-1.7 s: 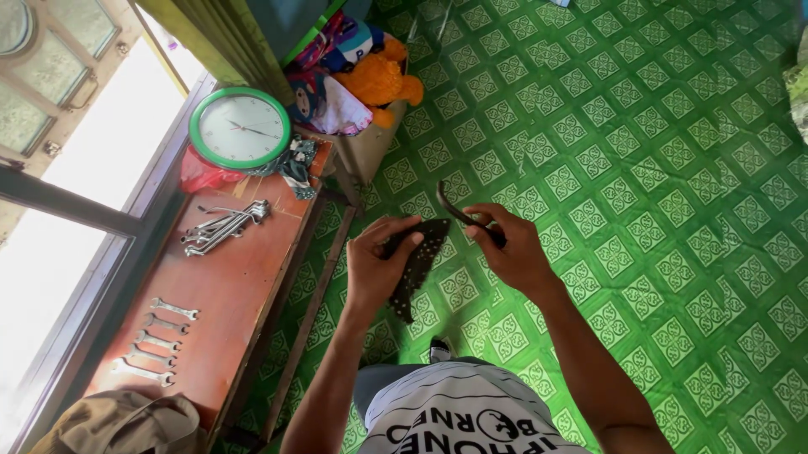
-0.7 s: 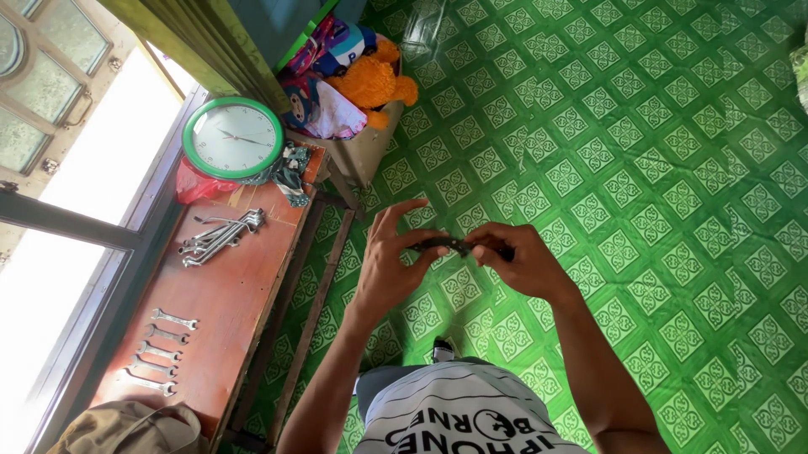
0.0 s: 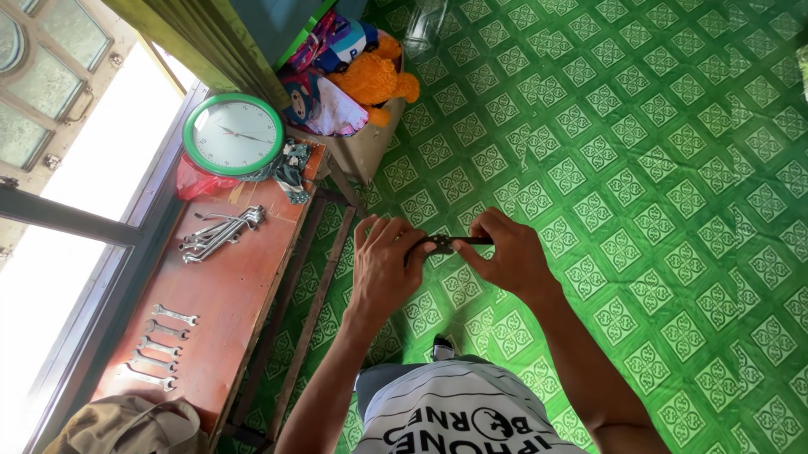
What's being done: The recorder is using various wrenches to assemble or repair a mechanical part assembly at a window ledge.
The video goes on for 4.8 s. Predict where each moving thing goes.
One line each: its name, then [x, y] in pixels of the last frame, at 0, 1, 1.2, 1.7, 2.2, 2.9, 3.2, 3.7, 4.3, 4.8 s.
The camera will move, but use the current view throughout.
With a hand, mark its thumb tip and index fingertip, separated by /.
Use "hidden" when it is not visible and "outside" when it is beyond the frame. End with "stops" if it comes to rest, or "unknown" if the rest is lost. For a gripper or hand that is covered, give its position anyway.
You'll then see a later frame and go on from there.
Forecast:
dark polka-dot cloth: [432, 245] [430, 254] [422, 261] [370, 279] [323, 295] [186, 360] [165, 374] [124, 369] [97, 406] [207, 364]
dark hooked metal bar: [460, 241] [445, 250] [435, 250] [379, 267] [304, 259] [173, 369] [166, 364] [178, 337] [152, 324] [159, 353]
left hand: [430, 244]/[424, 237] [428, 260]/[429, 252] [415, 266]/[419, 259] [378, 283]/[374, 278] [313, 297]/[307, 285] [175, 374]/[172, 365] [159, 384]/[148, 373] [119, 379]/[115, 371] [78, 422]/[72, 425] [171, 372]/[172, 358]
right hand: [454, 244]/[475, 235] [441, 253]/[458, 246] [437, 257]/[441, 247] [385, 270]/[389, 260] [330, 248]/[328, 236] [231, 314]/[229, 325] [213, 318]/[212, 332] [203, 278]/[207, 296] [165, 260]/[172, 271] [133, 338]/[120, 345]

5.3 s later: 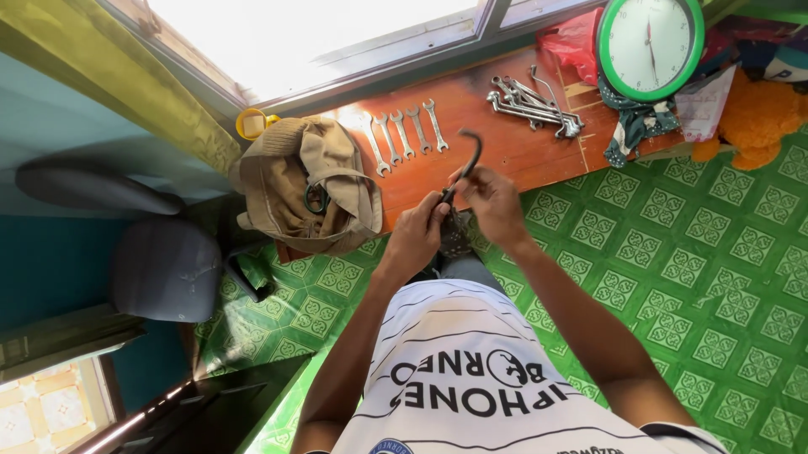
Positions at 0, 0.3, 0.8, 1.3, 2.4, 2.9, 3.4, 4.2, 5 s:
dark polka-dot cloth: [454, 232] [435, 250] [380, 223] [381, 207] [303, 218] [324, 206] [327, 212] [323, 209] [298, 203]
dark hooked metal bar: [462, 177] [493, 163] [471, 169] [446, 129] [303, 185] [308, 178] [307, 182] [314, 151] [295, 177]
tan canvas bag: [309, 184] [309, 184] [309, 184] [309, 184] [309, 184] [309, 184] [299, 162] [309, 171] [306, 175]
left hand: [444, 204]/[441, 206] [433, 218]/[430, 224] [379, 223]/[377, 227] [378, 208]/[375, 211] [290, 225]/[289, 232] [315, 218]/[310, 218] [314, 233]/[315, 235] [313, 224]/[308, 223] [295, 204]/[291, 204]
right hand: [458, 184]/[454, 180] [506, 146]/[498, 147] [480, 153]/[473, 156] [452, 116]/[443, 119] [290, 172]/[284, 177] [302, 171]/[294, 164] [302, 170]/[296, 156] [344, 151]/[319, 131] [300, 166]/[289, 152]

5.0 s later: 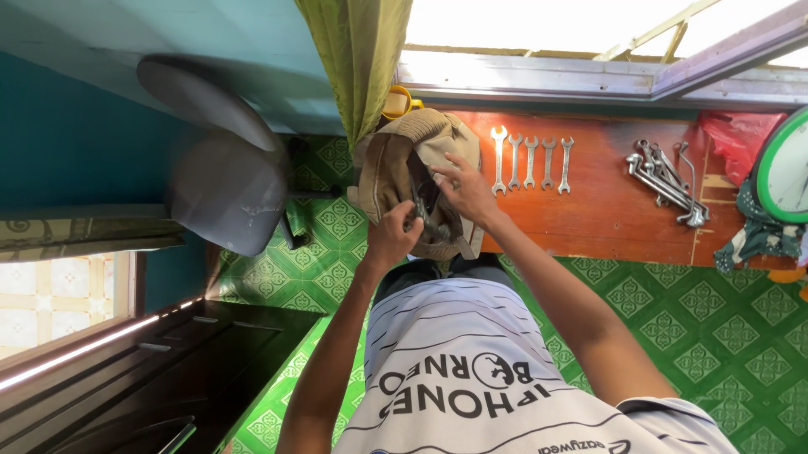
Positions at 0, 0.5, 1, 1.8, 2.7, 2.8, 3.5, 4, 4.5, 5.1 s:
dark polka-dot cloth: [422, 219] [458, 205] [538, 235] [617, 206] [646, 196] [649, 195] [642, 188] [631, 195] [631, 191] [705, 152]
long silver ring wrench: hidden hidden hidden [645, 195] [645, 195] [645, 195] [649, 195] [661, 190] [648, 182] [667, 162]
tan canvas bag: [420, 180] [400, 174] stops
left hand: [421, 221]/[414, 217] [453, 218]/[455, 207] [527, 246]/[529, 224] [609, 215]/[606, 212] [643, 203]/[635, 201] [645, 202]/[638, 200] [641, 196]/[633, 195] [630, 200]/[621, 200] [629, 198]/[621, 198] [688, 165]/[681, 165]
right hand: [437, 184]/[431, 165] [479, 205]/[467, 203] [559, 231]/[553, 226] [681, 241]/[680, 236] [677, 205]/[680, 198] [675, 199]/[675, 195] [677, 199]/[676, 198] [691, 197]/[687, 189] [679, 192]/[669, 190] [704, 177]/[692, 178]

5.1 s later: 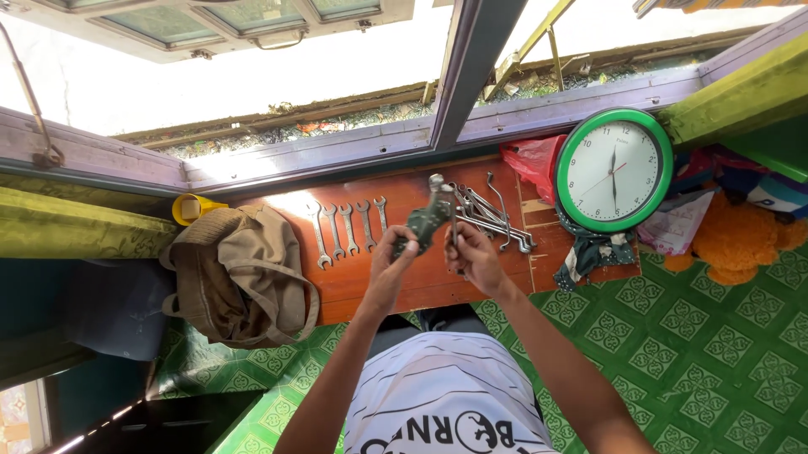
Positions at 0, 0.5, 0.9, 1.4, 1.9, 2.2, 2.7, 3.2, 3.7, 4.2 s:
dark polka-dot cloth: [425, 226] [417, 243] [356, 271] [309, 324] [313, 354] [314, 381] [315, 371] [356, 404] [325, 411] [327, 389]
long silver ring wrench: [449, 217] [420, 228] [386, 264] [365, 300] [369, 331] [359, 346] [361, 365] [378, 340] [355, 354] [343, 325]
left hand: [412, 243]/[411, 242] [415, 251]/[395, 214] [351, 261]/[351, 237] [308, 310]/[305, 281] [311, 346]/[308, 322] [323, 385]/[298, 321] [329, 379]/[317, 327] [363, 408]/[370, 387] [336, 413]/[340, 387] [331, 385]/[339, 361]
right hand: [459, 235]/[450, 238] [428, 259]/[422, 255] [397, 293]/[393, 286] [375, 337]/[375, 324] [380, 371]/[369, 366] [359, 388]/[349, 381] [358, 435]/[343, 435] [389, 410]/[375, 414] [355, 426]/[344, 427] [365, 399]/[356, 416]

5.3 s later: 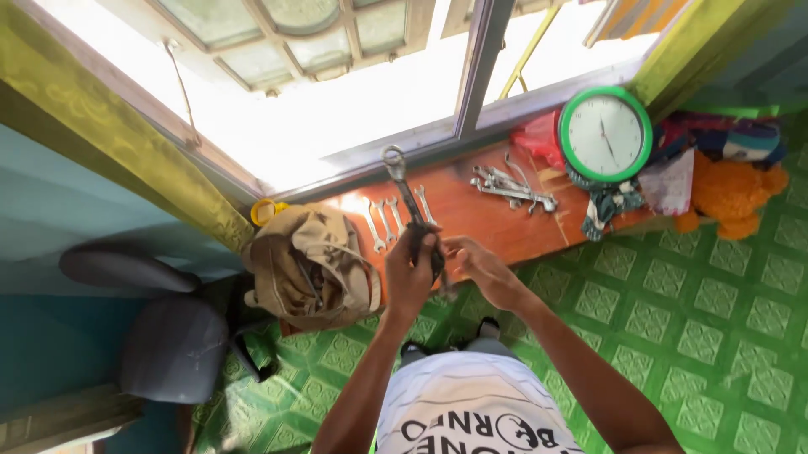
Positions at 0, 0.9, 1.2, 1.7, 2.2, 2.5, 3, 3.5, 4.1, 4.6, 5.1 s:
dark polka-dot cloth: [427, 248] [429, 249] [434, 252] [437, 269] [395, 258] [368, 264] [376, 275] [384, 274] [393, 262] [421, 233] [474, 226]
long silver ring wrench: [418, 221] [462, 185] [465, 182] [455, 189] [446, 199] [417, 205] [395, 210] [402, 217] [409, 227] [438, 193] [474, 167]
left hand: [431, 234]/[438, 229] [440, 256]/[429, 236] [447, 262]/[437, 254] [438, 269]/[435, 275] [406, 270]/[399, 255] [376, 275]/[372, 263] [376, 283]/[378, 273] [390, 285]/[385, 278] [382, 260]/[387, 256] [395, 232]/[398, 227] [468, 221]/[470, 215]
right hand: [460, 253]/[442, 250] [465, 197]/[458, 178] [464, 198]/[465, 186] [457, 203]/[448, 187] [439, 216]/[437, 203] [414, 226]/[415, 207] [392, 236]/[381, 233] [400, 242]/[387, 237] [403, 247]/[396, 237] [441, 213]/[431, 205] [486, 187]/[474, 179]

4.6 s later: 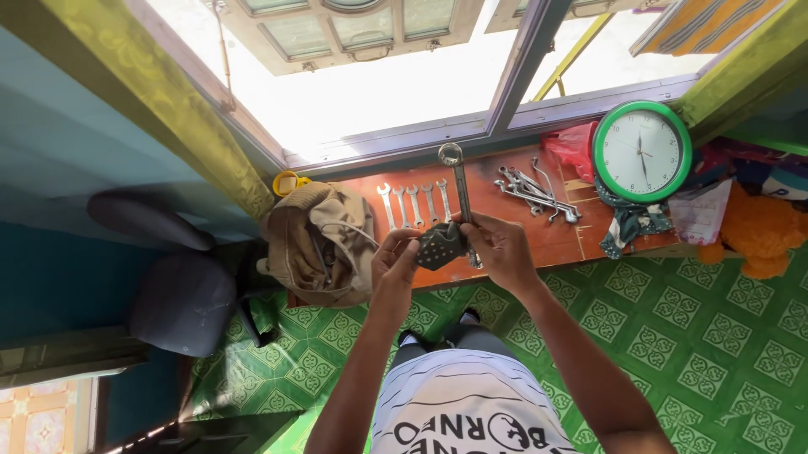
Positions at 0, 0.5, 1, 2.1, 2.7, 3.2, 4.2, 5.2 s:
dark polka-dot cloth: [441, 246] [496, 244] [484, 222] [430, 193] [417, 183] [459, 203] [432, 189] [479, 244]
long silver ring wrench: [463, 207] [504, 184] [502, 183] [438, 184] [429, 208] [480, 217] [452, 201] [517, 186]
left hand: [415, 242]/[419, 236] [491, 239]/[492, 232] [461, 215]/[461, 198] [414, 205]/[424, 189] [414, 178]/[401, 151] [451, 206]/[450, 177] [424, 184]/[427, 172] [483, 243]/[488, 230]
right hand: [464, 227]/[454, 217] [513, 207]/[502, 196] [512, 204]/[499, 196] [450, 208]/[441, 205] [444, 243]/[433, 231] [510, 235]/[504, 250] [488, 221]/[482, 241] [510, 193]/[503, 195]

